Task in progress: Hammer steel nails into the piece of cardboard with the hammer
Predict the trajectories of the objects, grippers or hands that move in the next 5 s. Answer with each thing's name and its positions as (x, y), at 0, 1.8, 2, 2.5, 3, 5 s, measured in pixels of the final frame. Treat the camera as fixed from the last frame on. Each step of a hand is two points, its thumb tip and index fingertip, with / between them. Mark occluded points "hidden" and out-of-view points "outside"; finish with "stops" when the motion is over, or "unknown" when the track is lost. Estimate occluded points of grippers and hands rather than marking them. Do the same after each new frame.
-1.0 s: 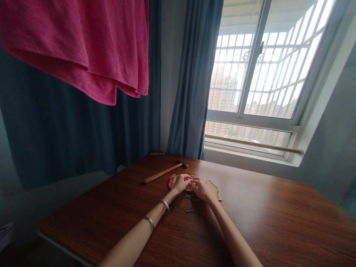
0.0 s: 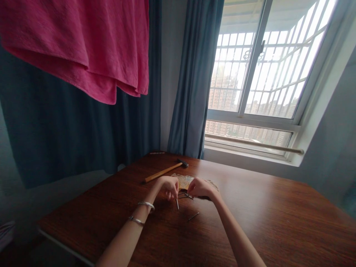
torn printed cardboard piece: (192, 185) (198, 183) (198, 183) (197, 186) (197, 186) (222, 201)
left hand: (177, 199)/(175, 198) (187, 189)/(195, 175) (189, 190)/(196, 176) (196, 182)/(197, 179) (197, 178)/(197, 178) (218, 194)/(217, 190)
right hand: (192, 194)/(189, 195) (202, 191)/(203, 172) (201, 189)/(202, 174) (201, 190)/(202, 182) (201, 191)/(201, 179) (227, 198)/(227, 192)

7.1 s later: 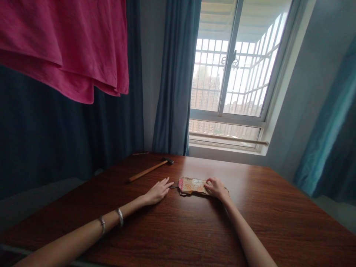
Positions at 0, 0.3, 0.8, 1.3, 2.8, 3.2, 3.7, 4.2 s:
left hand: (168, 190)/(173, 183) (169, 183)/(174, 179) (172, 185)/(172, 186) (170, 182)/(170, 183) (197, 180)/(198, 180) stops
right hand: (206, 185)/(207, 183) (205, 185)/(207, 183) (206, 185)/(207, 183) (206, 184)/(207, 182) (212, 182)/(210, 182) (212, 182)/(210, 182) (212, 182)/(210, 182) (174, 171)/(172, 167)

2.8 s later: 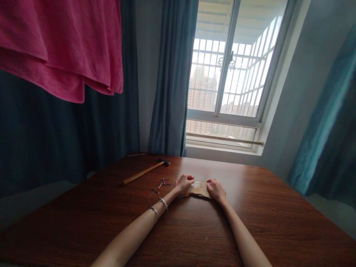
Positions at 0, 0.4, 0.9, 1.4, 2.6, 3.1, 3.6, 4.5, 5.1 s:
wooden-handled hammer: (147, 171) (147, 171) (147, 171) (147, 171) (155, 169) (177, 160) (211, 182) (211, 186) (210, 189)
right hand: (209, 183)/(207, 183) (209, 184)/(207, 183) (209, 184)/(207, 183) (170, 173)/(169, 168) (143, 176)/(151, 171) (182, 160)/(178, 163) (206, 191)/(208, 189) (214, 189)/(208, 191) (214, 190)/(208, 192)

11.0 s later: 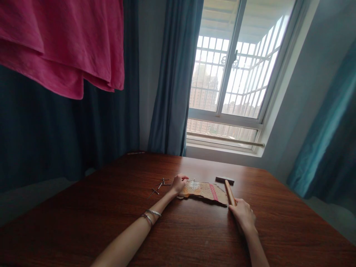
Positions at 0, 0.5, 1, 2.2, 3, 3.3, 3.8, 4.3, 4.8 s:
steel nail: (166, 179) (166, 179) hidden (167, 180) (210, 188) (212, 193) (212, 186) (197, 182) (196, 182)
left hand: (185, 179)/(189, 180) (185, 180)/(189, 180) (173, 176)/(175, 175) (164, 181)/(165, 180) (209, 190)/(209, 192) (212, 194)/(212, 196) (196, 176)/(198, 179) (187, 180)/(191, 178) (188, 180)/(191, 179)

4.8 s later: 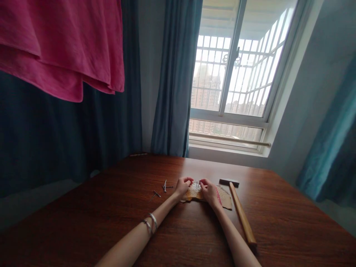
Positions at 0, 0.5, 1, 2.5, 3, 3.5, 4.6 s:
wooden-handled hammer: (238, 204) (238, 204) (238, 204) (238, 199) (228, 196) stops
torn printed cardboard piece: (200, 194) (200, 194) (200, 194) (205, 192) (210, 192) stops
steel nail: (199, 185) (199, 186) (199, 186) (198, 183) (204, 184) stops
left hand: (191, 182)/(194, 181) (198, 184)/(198, 181) (199, 184)/(199, 183) (199, 184)/(199, 184) (205, 183)/(205, 184) stops
right hand: (201, 183)/(198, 182) (200, 186)/(198, 187) (200, 186)/(198, 187) (239, 204)/(240, 212) (233, 203)/(230, 207) (233, 204)/(230, 208) (233, 205)/(231, 211)

